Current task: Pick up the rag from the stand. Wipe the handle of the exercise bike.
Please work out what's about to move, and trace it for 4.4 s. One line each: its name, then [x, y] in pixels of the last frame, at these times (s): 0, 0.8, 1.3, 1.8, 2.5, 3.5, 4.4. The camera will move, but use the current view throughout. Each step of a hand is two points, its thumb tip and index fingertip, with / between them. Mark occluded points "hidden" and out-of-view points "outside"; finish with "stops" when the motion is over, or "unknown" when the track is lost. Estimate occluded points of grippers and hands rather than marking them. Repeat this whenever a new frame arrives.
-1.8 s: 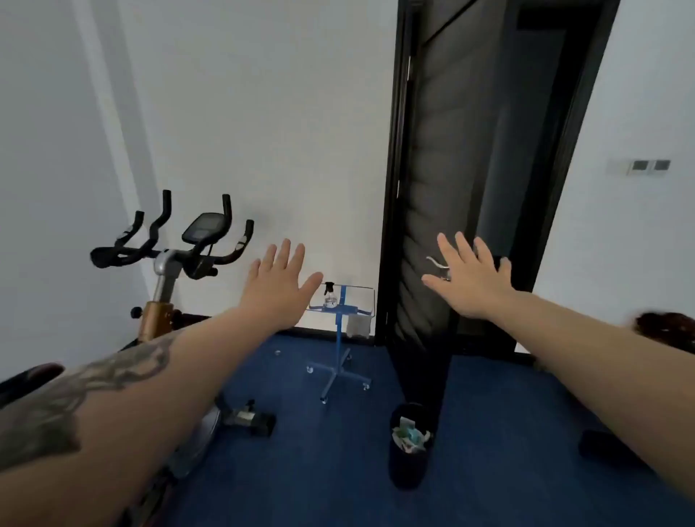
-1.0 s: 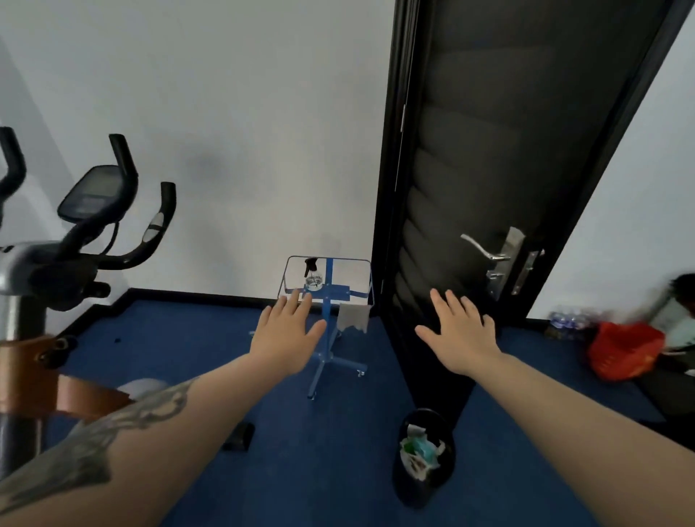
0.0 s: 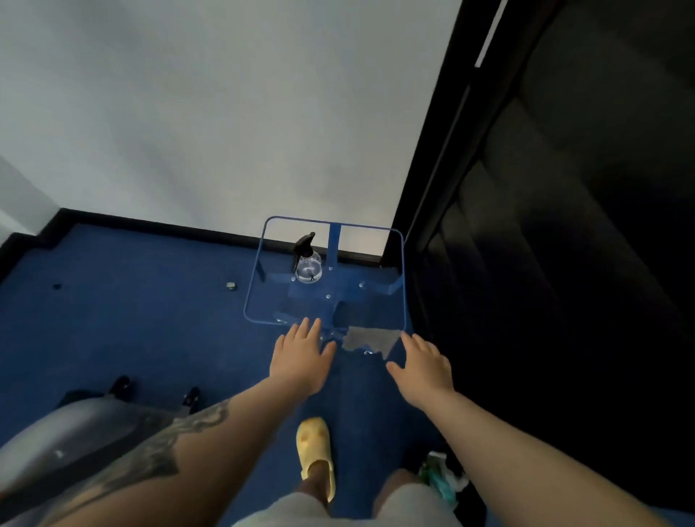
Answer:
gray cleaning rag: [370, 341] [361, 336] [342, 287] [199, 294] outside outside outside
left hand: [332, 338]/[315, 312] [328, 334]/[316, 317] [282, 292]/[264, 271] [109, 373]/[58, 350] unknown
right hand: [388, 358]/[405, 326] [373, 329]/[374, 327] [347, 271]/[348, 274] [175, 276]/[181, 273] unknown

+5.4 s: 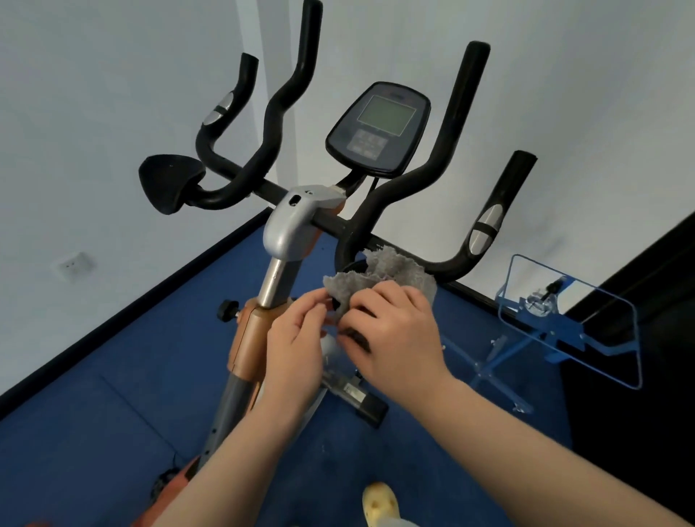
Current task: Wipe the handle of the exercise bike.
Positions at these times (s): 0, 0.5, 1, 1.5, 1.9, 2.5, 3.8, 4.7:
gray cleaning rag: [380, 280] [388, 293] [370, 261] [393, 272] [408, 301] [419, 257] [453, 255] [506, 153]
left hand: [318, 304]/[339, 288] [319, 301]/[341, 287] [330, 295]/[348, 288] [351, 282]/[354, 263] [347, 282]/[356, 265] [380, 250]/[382, 245] [438, 228]/[442, 218] [438, 231]/[443, 230]
right hand: [343, 333]/[348, 333] [407, 336]/[397, 326] [374, 265]/[370, 251] [395, 289]/[397, 267] [403, 344]/[400, 319] [423, 274]/[415, 260] [476, 248]/[450, 247] [533, 138]/[521, 140]

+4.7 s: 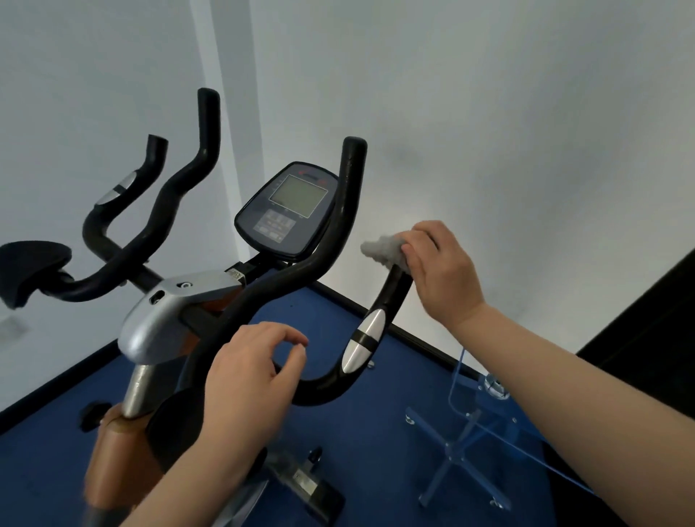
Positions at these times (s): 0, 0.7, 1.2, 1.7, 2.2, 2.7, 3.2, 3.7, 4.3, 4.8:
gray cleaning rag: [390, 250] [386, 309] [343, 352] [247, 355] [247, 351] [229, 282] [185, 323] [189, 303] [189, 262] [190, 361]
left hand: [300, 345]/[307, 342] [292, 342]/[301, 337] [197, 352]/[207, 341] [200, 347]/[207, 341] [189, 355]/[199, 349] [190, 369]/[203, 357] [197, 368]/[212, 356] [193, 369]/[209, 357] [189, 369]/[202, 360] [161, 390]/[167, 387]
right hand: [413, 238]/[408, 236] [375, 339]/[389, 300] [313, 394]/[326, 365] [238, 377]/[252, 353] [245, 371]/[253, 340] [222, 284]/[223, 266] [191, 339]/[191, 323] [181, 306]/[184, 298] [184, 250]/[191, 245] [191, 373]/[172, 360]

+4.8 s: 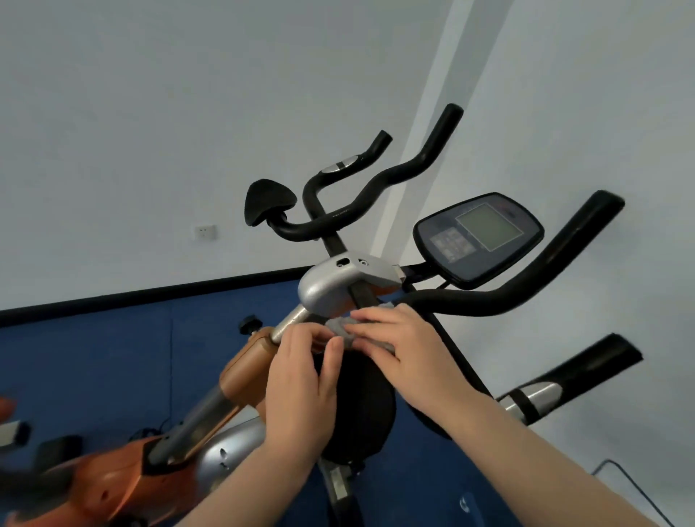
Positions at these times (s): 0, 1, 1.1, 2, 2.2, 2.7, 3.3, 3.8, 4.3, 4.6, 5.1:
gray cleaning rag: [356, 329] [425, 293] [404, 292] [492, 295] [529, 262] [532, 257] [618, 233] [540, 275] [528, 232] [506, 268] [463, 282]
left hand: [340, 341]/[339, 341] [370, 330]/[380, 320] [380, 326]/[391, 313] [432, 305]/[443, 293] [432, 313]/[443, 300] [463, 295]/[476, 287] [452, 303]/[474, 290] [451, 303]/[470, 290] [446, 295]/[464, 286] [428, 295]/[440, 288] [351, 322]/[363, 313]
right hand: [354, 339]/[343, 320] [438, 292]/[435, 287] [416, 294]/[414, 287] [500, 283]/[497, 287] [559, 270]/[549, 276] [551, 258]/[548, 260] [634, 210]/[648, 188] [558, 272]/[557, 264] [555, 245]/[541, 227] [525, 261]/[509, 269] [458, 287]/[449, 288]

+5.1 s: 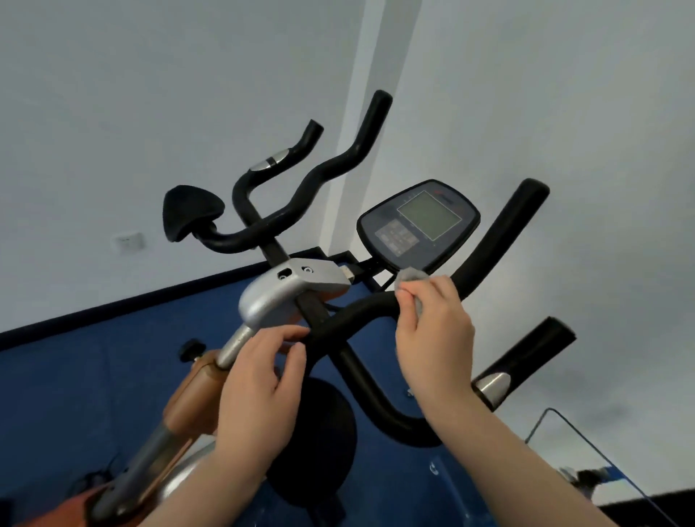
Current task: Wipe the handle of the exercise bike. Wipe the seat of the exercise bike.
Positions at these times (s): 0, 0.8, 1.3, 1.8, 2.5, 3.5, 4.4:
gray cleaning rag: [410, 283] [301, 353] [317, 353] outside hidden hidden outside
left hand: [300, 344]/[312, 331] [262, 349]/[280, 352] [235, 437]/[254, 413] outside unknown
right hand: [406, 289]/[398, 290] [289, 354]/[276, 359] [311, 358]/[301, 345] outside unknown

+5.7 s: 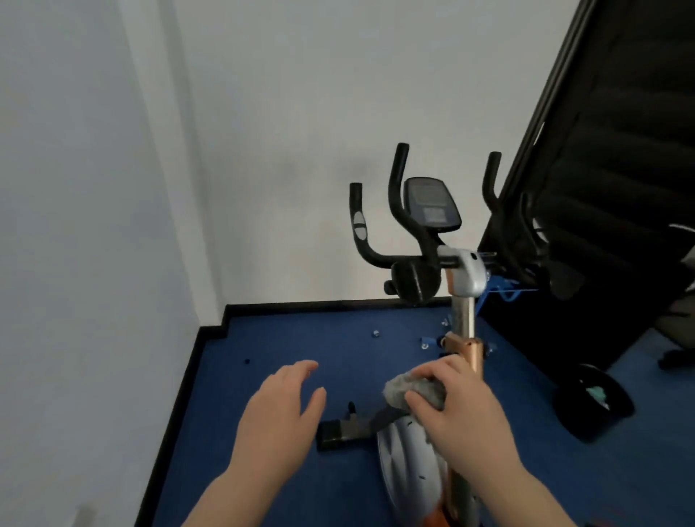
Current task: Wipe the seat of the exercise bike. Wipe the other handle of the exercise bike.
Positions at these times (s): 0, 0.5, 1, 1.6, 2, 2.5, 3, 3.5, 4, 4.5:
gray cleaning rag: [413, 392] [436, 294] [403, 264] [412, 282] [412, 282] [418, 266] [409, 288] [405, 260] [430, 257] [439, 250]
left hand: [323, 384]/[318, 355] [369, 284]/[373, 276] [390, 265]/[395, 262] [398, 255]/[410, 253] [397, 258]/[409, 256] [397, 259]/[409, 254] [395, 255]/[408, 253] [394, 256]/[406, 253] [415, 253]/[426, 255] [409, 256]/[413, 249]
right hand: [406, 393]/[408, 381] [444, 286]/[442, 271] [399, 272]/[398, 266] [406, 286]/[405, 276] [413, 291]/[406, 280] [433, 283]/[421, 269] [408, 283]/[409, 273] [403, 267]/[403, 254] [435, 266]/[429, 259] [436, 254]/[437, 250]

